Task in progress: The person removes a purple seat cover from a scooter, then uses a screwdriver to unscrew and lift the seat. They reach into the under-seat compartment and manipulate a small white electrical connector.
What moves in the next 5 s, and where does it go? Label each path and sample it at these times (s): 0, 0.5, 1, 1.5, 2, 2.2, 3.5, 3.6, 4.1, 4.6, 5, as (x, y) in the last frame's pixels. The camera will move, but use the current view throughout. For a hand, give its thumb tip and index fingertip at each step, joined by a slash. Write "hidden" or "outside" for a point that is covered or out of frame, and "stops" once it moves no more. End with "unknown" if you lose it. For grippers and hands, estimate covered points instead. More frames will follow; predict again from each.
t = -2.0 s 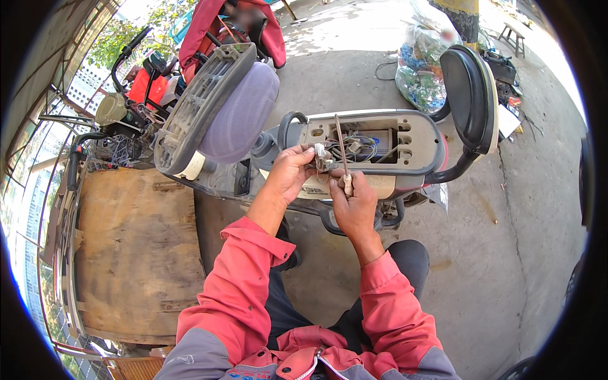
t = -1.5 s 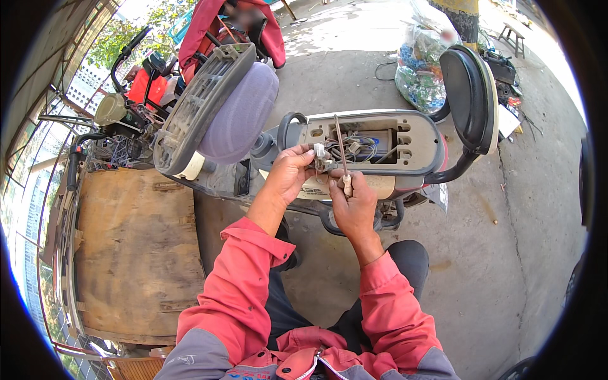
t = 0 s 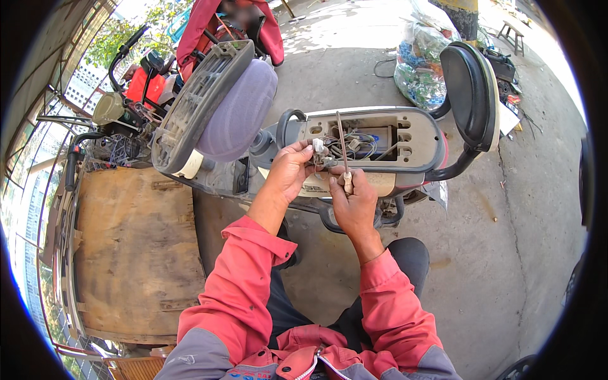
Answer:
long screwdriver with cream handle: (344, 157) (352, 155) (352, 155) (354, 154) (354, 155) (354, 156) (352, 155) (354, 155) (384, 159) stops
wire bundle with white connector: (321, 151) (320, 147) (329, 132) (338, 129) (335, 129) (332, 131) (335, 142) (336, 141) (345, 144) (354, 146) (360, 147)
left hand: (310, 146)/(319, 141) (309, 144)/(317, 137) (331, 154)/(321, 119) (338, 130)/(328, 117) (332, 125)/(327, 125) (330, 127)/(327, 127) (319, 150)/(324, 145) (321, 146)/(325, 141) (363, 134)/(366, 128) (354, 142)/(364, 140) (346, 141)/(359, 142)
right hand: (334, 180)/(338, 173) (337, 178)/(341, 175) (338, 178)/(341, 175) (337, 179)/(341, 176) (337, 178)/(341, 175) (337, 178)/(340, 175) (337, 178)/(340, 175) (337, 178)/(341, 175) (351, 173)/(353, 176) stops

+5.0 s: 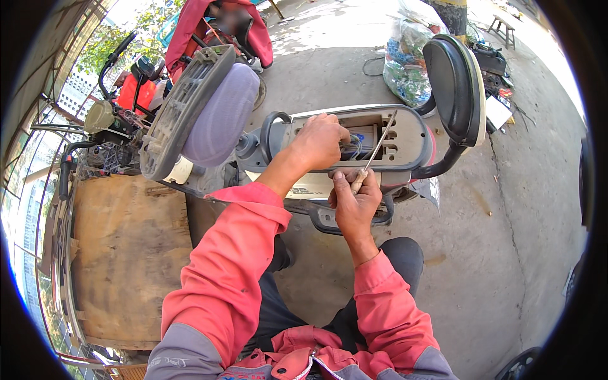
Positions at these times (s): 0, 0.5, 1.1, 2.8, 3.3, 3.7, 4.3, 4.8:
wire bundle with white connector: (346, 147) (343, 145) (327, 139) (319, 138) stops
left hand: (331, 142)/(344, 142) (326, 145)/(344, 144) (311, 122)/(312, 110) (304, 142)/(310, 141) (301, 144)/(308, 141) (300, 144)/(306, 142) (300, 144)/(305, 142) (303, 147)/(308, 147)

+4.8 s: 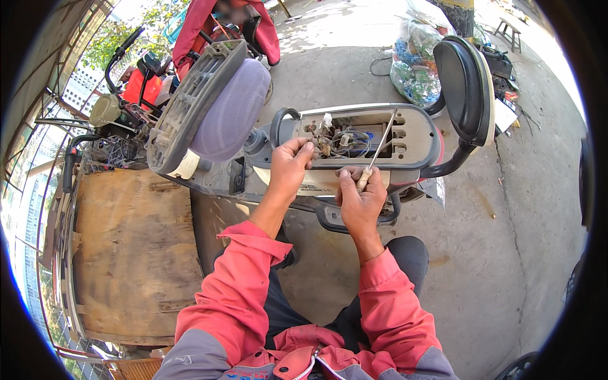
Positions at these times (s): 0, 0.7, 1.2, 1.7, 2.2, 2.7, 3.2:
long screwdriver with cream handle: (375, 156) (374, 155) (382, 161) (454, 224) hidden hidden hidden
left hand: (312, 144)/(317, 144) (318, 144)/(320, 145) (310, 233)/(306, 246) (310, 284)/(317, 270) (325, 285)/(327, 275) (330, 286)/(331, 278) (333, 287)/(333, 280)
right hand: (346, 172)/(354, 181) (345, 171)/(352, 180) (352, 179)/(360, 188) (446, 224)/(432, 233) (423, 312)/(425, 318) (410, 321)/(413, 326) (411, 319)/(414, 325)

